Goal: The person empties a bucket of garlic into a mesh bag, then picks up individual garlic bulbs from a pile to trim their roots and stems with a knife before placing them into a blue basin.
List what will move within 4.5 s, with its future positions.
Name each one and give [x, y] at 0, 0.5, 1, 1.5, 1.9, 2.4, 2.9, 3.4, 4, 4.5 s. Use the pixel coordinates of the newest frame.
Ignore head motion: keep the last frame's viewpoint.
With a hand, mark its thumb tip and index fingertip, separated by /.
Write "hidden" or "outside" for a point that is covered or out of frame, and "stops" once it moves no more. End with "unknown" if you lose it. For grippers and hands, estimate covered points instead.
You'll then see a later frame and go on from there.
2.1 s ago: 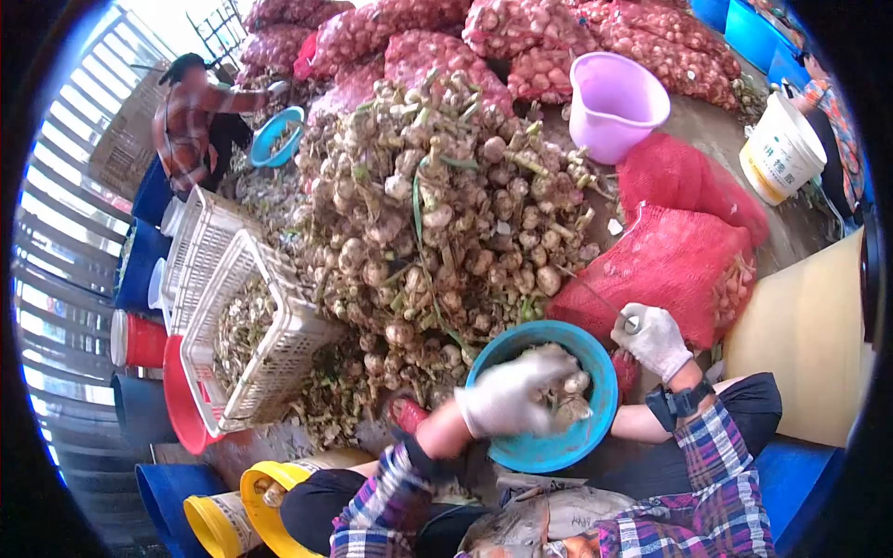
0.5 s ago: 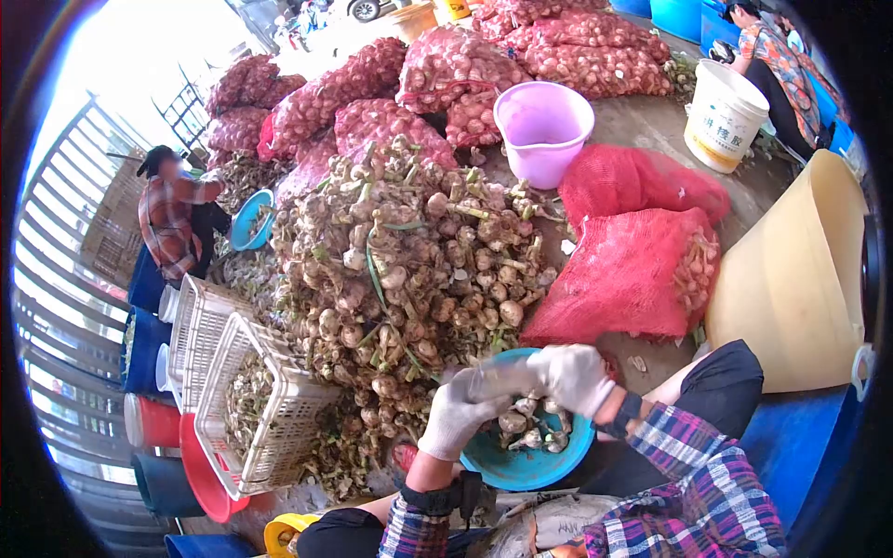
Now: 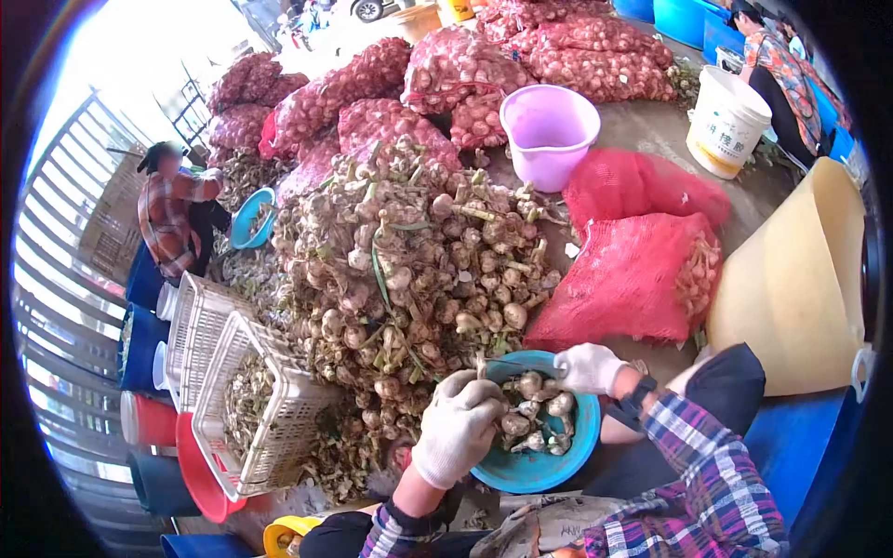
steel cleaver knife: [527, 365] [525, 351] [507, 365] [531, 334] [571, 275] [724, 224] [703, 227] [543, 317] [510, 338] [500, 388]
long green strip: [380, 275] [380, 275] [380, 275] [380, 275] [412, 310] [401, 144] [506, 249] [514, 246] stops
garlic bulb: [480, 388] [513, 428] [513, 428] [513, 428] [513, 428] [513, 428] [513, 428] hidden hidden hidden
garlic bulb: hidden hidden hidden [417, 374] [526, 338] [660, 254] [649, 261] [540, 351] [450, 476] [488, 436]
left hand: [491, 416]/[502, 404] [454, 384]/[448, 376] [461, 388]/[459, 389] [433, 378]/[423, 367] [545, 351]/[538, 331] outside [478, 184]/[467, 156] [512, 380]/[510, 361] [462, 498]/[446, 464] [506, 449]/[496, 427]
right hand: [551, 384]/[559, 374] [546, 368]/[550, 362] [533, 376]/[543, 367] [535, 355]/[547, 351] [547, 322]/[537, 324] [670, 248]/[674, 247] [655, 260]/[657, 253] [539, 370]/[537, 357] [523, 410]/[521, 397] [518, 421]/[526, 407]

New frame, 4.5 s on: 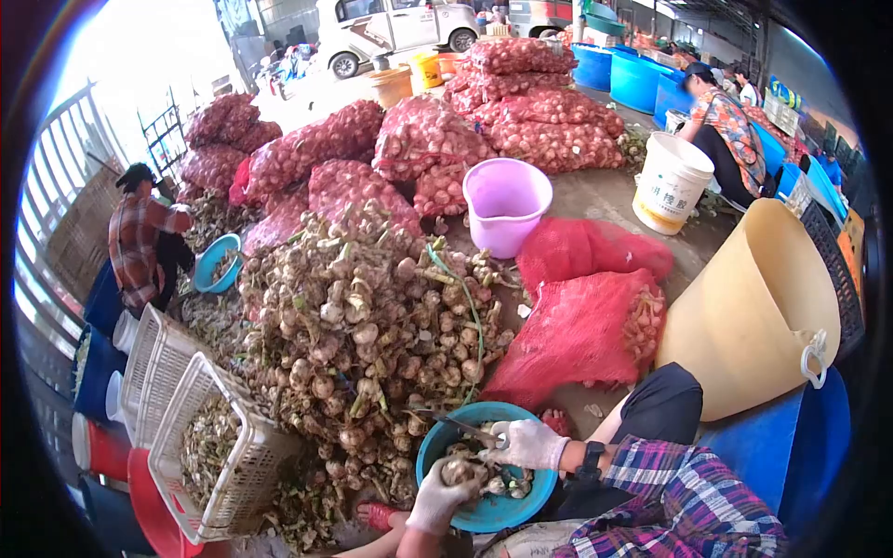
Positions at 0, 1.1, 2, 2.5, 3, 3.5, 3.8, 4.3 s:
steel cleaver knife: [467, 428] [456, 437] [462, 409] [445, 484] [478, 416] [488, 423] [473, 416] [474, 416]
garlic bulb: hidden hidden [393, 439] [444, 457] [460, 485] [475, 481] [463, 465] [463, 465]
left hand: [478, 481]/[466, 464] [474, 483]/[475, 469] [409, 443]/[394, 431] [460, 462]/[439, 439] [480, 496]/[460, 463] [487, 520]/[495, 495] [410, 444]/[395, 438] [410, 455]/[406, 444]
right hand: [487, 456]/[493, 444] [489, 444]/[492, 441] [488, 424]/[497, 421] [490, 465]/[486, 459] [509, 427]/[512, 425] [515, 437]/[519, 428] [505, 430]/[511, 423] [500, 427]/[506, 423]

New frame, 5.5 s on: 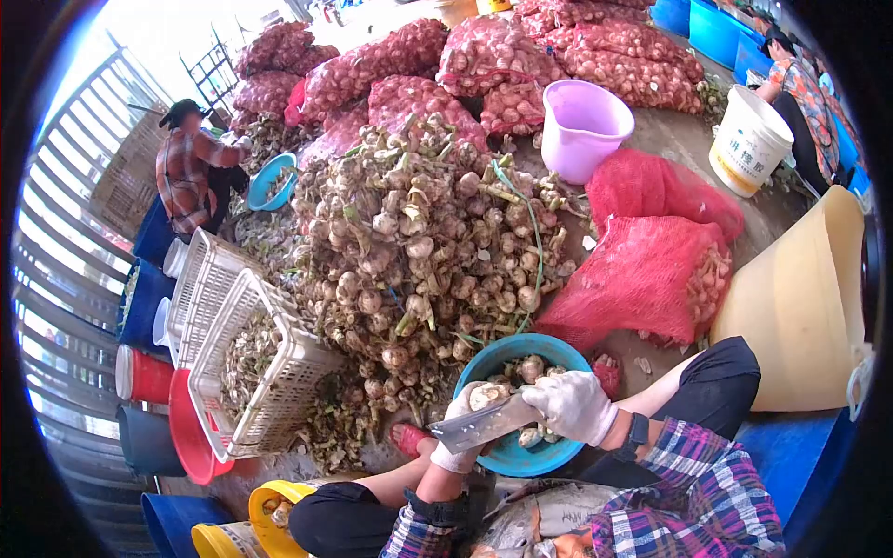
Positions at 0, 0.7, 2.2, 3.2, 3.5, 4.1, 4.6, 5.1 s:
steel cleaver knife: [484, 424] [544, 361] [481, 441] [539, 342] [537, 341] [531, 334] [527, 301] [511, 335]
garlic bulb: hidden hidden [491, 401] [520, 405] [539, 444] stops
garlic bulb: hidden hidden hidden hidden hidden hidden [420, 379] [496, 379]
left hand: [499, 399]/[497, 383] [494, 444]/[506, 422] [504, 420]/[480, 379] [504, 436]/[518, 410] [382, 389]/[372, 391] [413, 408]/[404, 412] [404, 378]/[402, 379] [512, 400]/[500, 369]
right hand: [535, 406]/[537, 403] [559, 385]/[565, 379] [528, 420]/[531, 417] [554, 361]/[564, 354] [548, 368]/[561, 359] [540, 364]/[553, 354] [528, 351]/[538, 345] [516, 381]/[520, 368]

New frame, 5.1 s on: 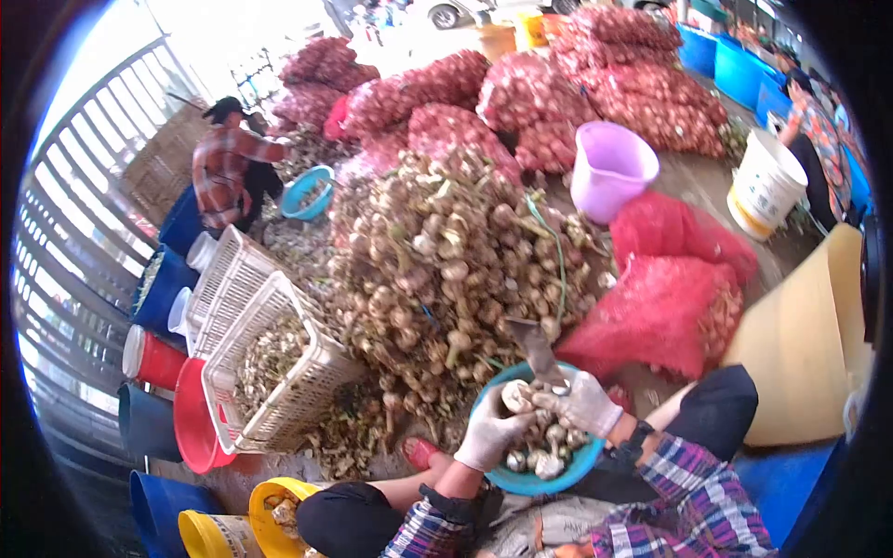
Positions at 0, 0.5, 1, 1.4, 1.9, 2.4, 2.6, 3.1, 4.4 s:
steel cleaver knife: [537, 354] [501, 431] [520, 394] [549, 374] [535, 369] [492, 411] [500, 417] [547, 351] [563, 363]
garlic bulb: [518, 396] [497, 412] [512, 419] [531, 455] hidden hidden hidden hidden hidden
garlic bulb: hidden hidden hidden hidden [396, 391] [498, 385] [498, 393] [479, 409] [523, 439]
left hand: [534, 413]/[524, 385] [518, 422]/[505, 396] [519, 438]/[524, 420] [450, 389]/[440, 379] [401, 387]/[396, 390] [515, 401]/[485, 364] [521, 414]/[492, 377] [509, 436]/[475, 385] [451, 384]/[436, 380]
right hand: [539, 396]/[543, 385] [545, 420]/[547, 417] [544, 406]/[554, 398] [560, 395]/[572, 386] [542, 390]/[554, 382] [539, 413]/[540, 401] [546, 411]/[545, 403] [572, 374]/[585, 371] [567, 385]/[579, 378]

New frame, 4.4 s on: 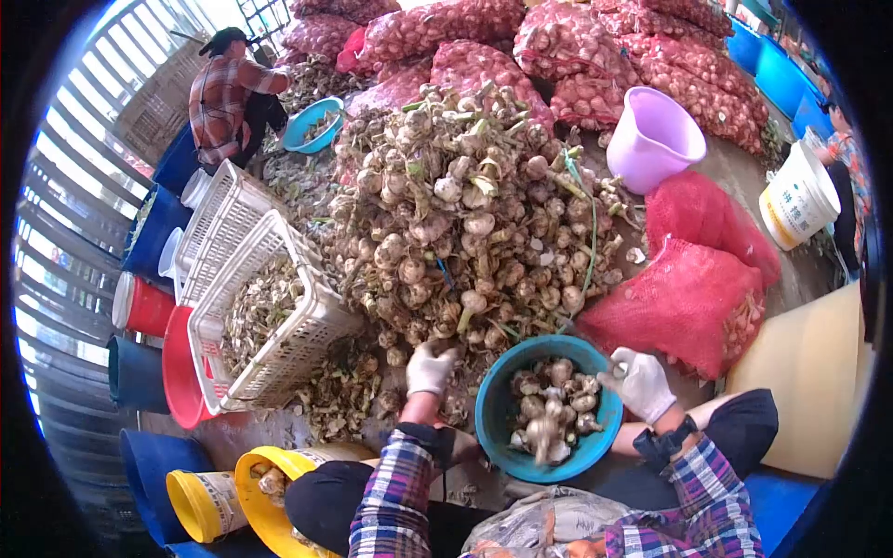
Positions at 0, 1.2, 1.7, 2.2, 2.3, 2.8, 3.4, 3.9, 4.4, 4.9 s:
steel cleaver knife: [597, 350] [581, 370] [531, 422] [519, 420] [539, 408] [578, 369] [579, 339] [550, 378] [551, 404] [570, 366]
garlic bulb: hidden [546, 394] [531, 401] [526, 400] [520, 396] [542, 395] hidden hidden hidden hidden
garlic bulb: hidden hidden hidden hidden hidden hidden hidden [526, 366] [535, 390] [534, 390]
left hand: [463, 355]/[445, 347] [566, 417]/[556, 379] [548, 421]/[537, 392] [540, 419]/[533, 394] [539, 424]/[531, 398] [550, 434]/[561, 421] [439, 380]/[424, 380] [546, 393]/[541, 365] [556, 415]/[547, 385] [546, 423]/[553, 418]
right hand: [598, 377]/[612, 370] [587, 393]/[599, 385] [584, 409]/[583, 407] [573, 411]/[574, 407] [584, 395]/[582, 390] [602, 384]/[606, 382] [587, 372]/[599, 367] [587, 390]/[593, 385] [596, 388]/[596, 386] [590, 393]/[593, 382]

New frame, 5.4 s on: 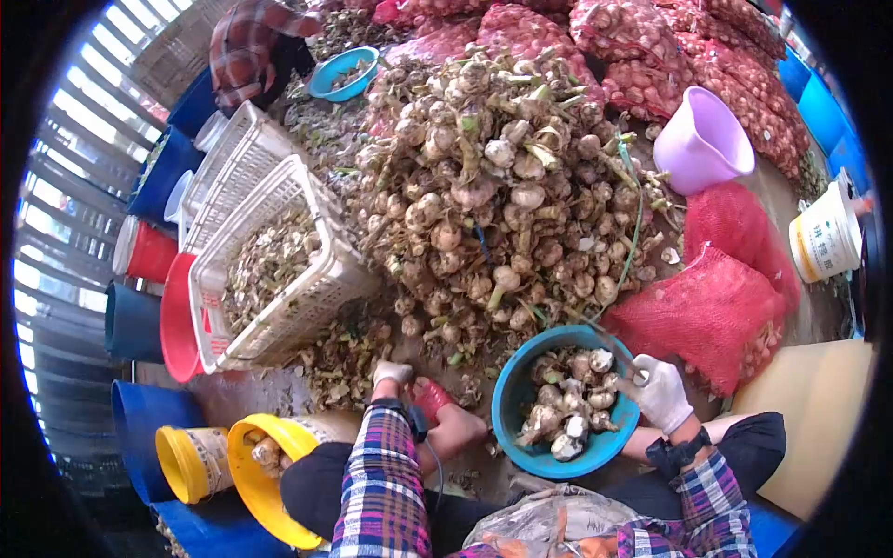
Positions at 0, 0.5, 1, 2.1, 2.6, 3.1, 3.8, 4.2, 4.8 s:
steel cleaver knife: [614, 350] [592, 359] [570, 412] [572, 409] [626, 354] [604, 375] [619, 345] [636, 329] [631, 374]
garlic bulb: hidden [488, 320] [571, 375] [547, 391] [550, 415] [552, 412] [580, 440] [580, 440] hidden
garlic bulb: [505, 279] [505, 279] [505, 279] [505, 279] [505, 279] [505, 279] [505, 279] [508, 273] [598, 363]
left hand: [410, 369]/[397, 366] [498, 341]/[495, 314] [591, 392]/[586, 364] [575, 424]/[579, 403] [570, 451]/[578, 412] [575, 441]/[576, 416] [524, 331]/[507, 311] [527, 314]/[516, 289] [626, 399]/[610, 342]
right hand: [618, 383]/[630, 379] [607, 386]/[615, 374] [620, 414]/[623, 406] [618, 407]/[619, 401] [640, 375]/[643, 376] [624, 398]/[631, 393] [633, 382]/[643, 378] [636, 366]/[645, 363] [643, 391]/[653, 387]

